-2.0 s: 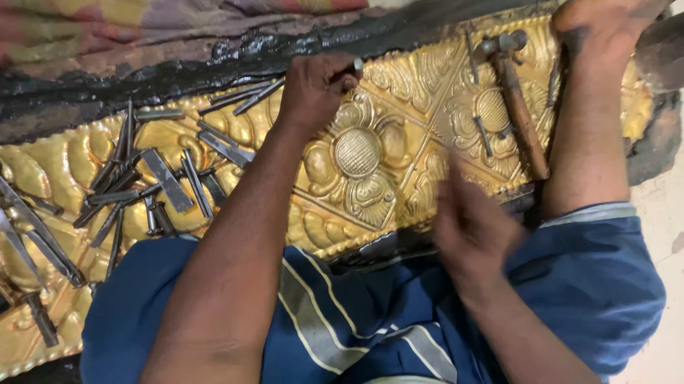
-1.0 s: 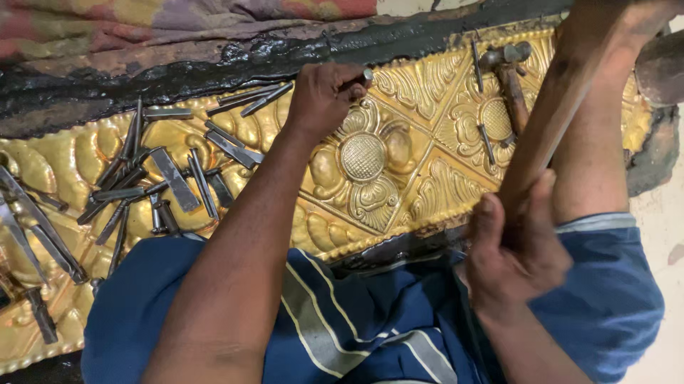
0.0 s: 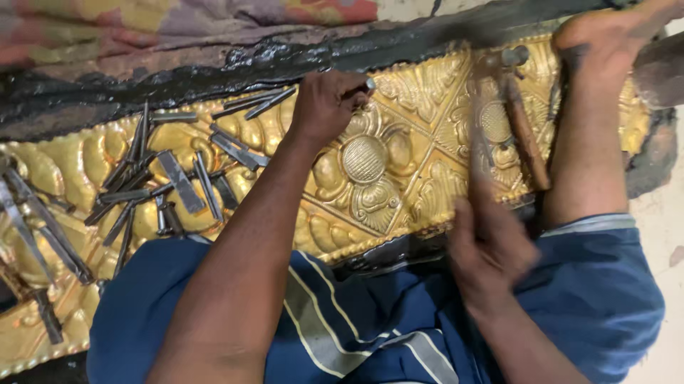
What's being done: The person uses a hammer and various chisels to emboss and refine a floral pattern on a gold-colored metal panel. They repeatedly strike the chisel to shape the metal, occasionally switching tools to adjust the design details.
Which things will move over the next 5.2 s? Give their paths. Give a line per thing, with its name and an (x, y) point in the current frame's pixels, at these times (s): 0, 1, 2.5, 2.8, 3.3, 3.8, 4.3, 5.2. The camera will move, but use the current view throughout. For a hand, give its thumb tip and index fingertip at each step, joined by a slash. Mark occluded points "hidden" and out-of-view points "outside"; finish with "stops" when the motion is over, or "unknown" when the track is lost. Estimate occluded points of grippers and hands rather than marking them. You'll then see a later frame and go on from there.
cross-peen hammer with light wooden handle: (481, 133) (435, 205) (430, 204) (428, 199) (447, 191) (436, 156) (431, 115) (580, 217)
steel punch with flared head: (363, 87) (250, 20) (121, 182) stops
flat-bladed steel chisel: (227, 192) hidden (261, 169) (275, 162) (317, 72) (346, 82) (349, 85) (352, 91)
left hand: (365, 94)/(365, 77) (251, 4)/(247, 1) (259, 167)/(248, 156) (266, 133)/(264, 131) (316, 83)/(323, 60) (343, 89)/(353, 75) (346, 85)/(349, 77) (348, 92)/(349, 86)
right hand: (458, 194)/(483, 171) (439, 262)/(444, 238) (434, 259)/(436, 233) (433, 259)/(435, 233) (446, 253)/(439, 240) (435, 224)/(438, 204) (421, 186)/(441, 149) (473, 207)/(481, 206)

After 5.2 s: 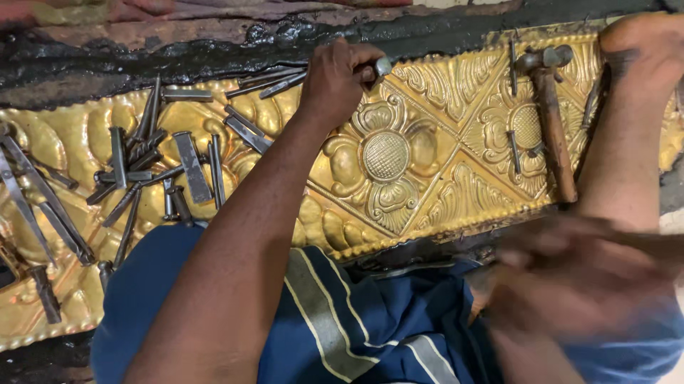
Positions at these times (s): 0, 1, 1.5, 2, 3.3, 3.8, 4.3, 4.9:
cross-peen hammer with light wooden handle: (631, 240) (440, 142) (652, 222) (551, 122) (440, 142) (668, 209) (665, 225) (445, 130)
flat-bladed steel chisel: (376, 69) (378, 83) (384, 80) (385, 77) (382, 85) (378, 75) (376, 70) (382, 76)
left hand: (370, 69)/(372, 63) (378, 71)/(381, 60) (370, 79)/(389, 63) (379, 75)/(393, 60) (378, 81)/(393, 71) (370, 71)/(381, 61) (371, 67)/(372, 60) (372, 76)/(384, 62)
right hand: (505, 214)/(512, 213) (442, 206)/(454, 188) (572, 204)/(573, 173) (505, 225)/(530, 195) (437, 201)/(460, 176) (586, 230)/(582, 189) (555, 224)/(544, 222) (463, 197)/(480, 179)

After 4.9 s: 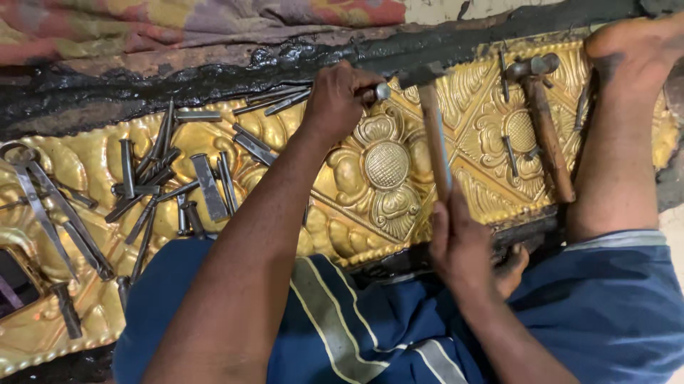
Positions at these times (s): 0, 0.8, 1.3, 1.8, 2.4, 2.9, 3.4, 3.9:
cross-peen hammer with light wooden handle: (436, 139) (473, 147) (485, 178) (473, 169) (478, 121) (502, 99) (544, 104) (638, 161)
flat-bladed steel chisel: (376, 93) (381, 72) (350, 65) (370, 71) (364, 70) (365, 70) (359, 76) (367, 84)
left hand: (367, 94)/(377, 81) (377, 77)/(388, 67) (352, 58)/(348, 24) (378, 81)/(383, 56) (368, 75)/(360, 52) (370, 79)/(365, 41) (367, 83)/(365, 46) (371, 88)/(368, 56)
right hand: (458, 200)/(474, 183) (462, 208)/(476, 188) (482, 237)/(485, 214) (477, 235)/(485, 210) (492, 191)/(514, 145) (506, 184)/(525, 136) (554, 202)/(540, 197) (527, 202)/(554, 174)

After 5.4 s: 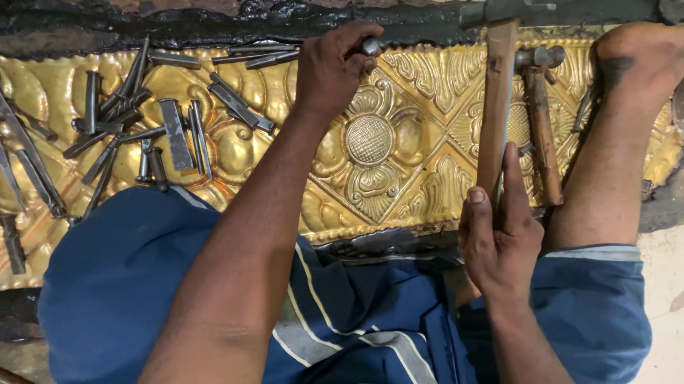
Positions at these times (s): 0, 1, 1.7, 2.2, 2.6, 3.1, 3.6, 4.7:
cross-peen hammer with light wooden handle: (496, 107) hidden (618, 149) (530, 121) (599, 121) (521, 131) (560, 176) (471, 101)
flat-bladed steel chisel: (368, 47) (375, 52) (379, 62) (376, 61) (377, 57) (374, 29) (342, 19) (385, 50)
left hand: (370, 56)/(378, 26) (375, 60)/(374, 17) (379, 69)/(384, 26) (375, 64)/(385, 23) (370, 63)/(385, 17) (364, 37)/(372, 5) (351, 25)/(350, 2) (372, 51)/(394, 23)
right hand: (478, 189)/(515, 145) (458, 172)/(488, 123) (536, 210)/(589, 194) (495, 206)/(534, 177) (549, 198)/(603, 177) (484, 202)/(524, 177) (496, 199)/(499, 178) (442, 180)/(467, 132)

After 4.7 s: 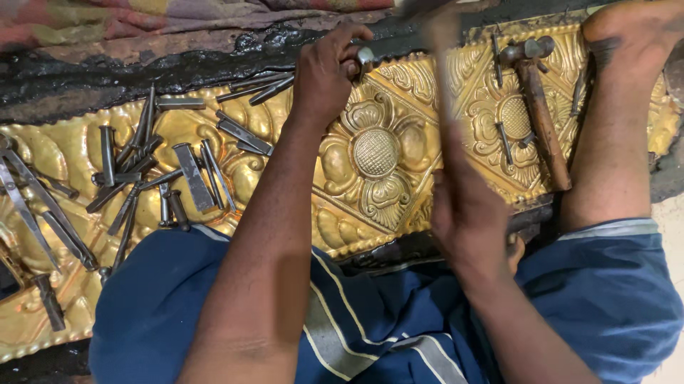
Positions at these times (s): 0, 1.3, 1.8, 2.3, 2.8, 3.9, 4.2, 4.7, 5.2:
cross-peen hammer with light wooden handle: (449, 96) (530, 127) (468, 119) (477, 122) (465, 115) (478, 136) (589, 149) (487, 133) (523, 144)
flat-bladed steel chisel: (362, 58) (348, 46) (370, 63) (374, 66) (373, 54) (379, 76) (381, 77) (376, 76) (381, 82)
left hand: (350, 61)/(366, 32) (348, 58)/(359, 31) (366, 65)/(381, 48) (363, 65)/(380, 41) (357, 65)/(378, 36) (366, 72)/(385, 55) (370, 73)/(388, 53) (372, 76)/(386, 57) (371, 77)/(391, 60)
right hand: (434, 174)/(449, 126) (481, 210)/(489, 192) (462, 203)/(469, 179) (472, 205)/(478, 193) (442, 201)/(444, 200) (455, 211)/(449, 215) (543, 202)/(530, 208) (453, 226)/(452, 232) (450, 198)/(450, 200)

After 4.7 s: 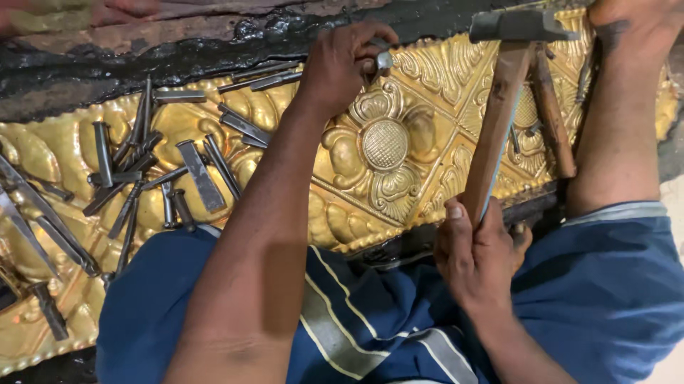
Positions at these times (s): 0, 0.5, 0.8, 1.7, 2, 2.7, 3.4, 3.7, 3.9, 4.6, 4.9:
cross-peen hammer with light wooden handle: (497, 123) (533, 134) (555, 141) (457, 132) (513, 121) (663, 218) (437, 123) (443, 145) (467, 121) (489, 137) (485, 124)
flat-bladed steel chisel: (381, 62) (386, 67) (387, 70) (383, 65) (366, 33) (380, 51) (380, 60) (383, 63) (388, 26) (355, 28) (362, 37)
left hand: (376, 62)/(393, 41) (375, 62)/(397, 44) (377, 59)/(399, 36) (376, 50)/(398, 18) (360, 43)/(375, 16) (368, 50)/(386, 20) (372, 51)/(391, 23) (369, 57)/(393, 31) (377, 40)/(398, 5) (357, 41)/(361, 14) (359, 49)/(372, 23)
right hand: (460, 219)/(458, 224) (460, 192)/(459, 192) (496, 225)/(494, 224) (432, 186)/(435, 189) (477, 197)/(495, 173) (648, 224)/(605, 185) (441, 173)/(463, 141) (454, 191)/(472, 165) (454, 195)/(463, 171) (481, 204)/(472, 188) (473, 203)/(477, 175)

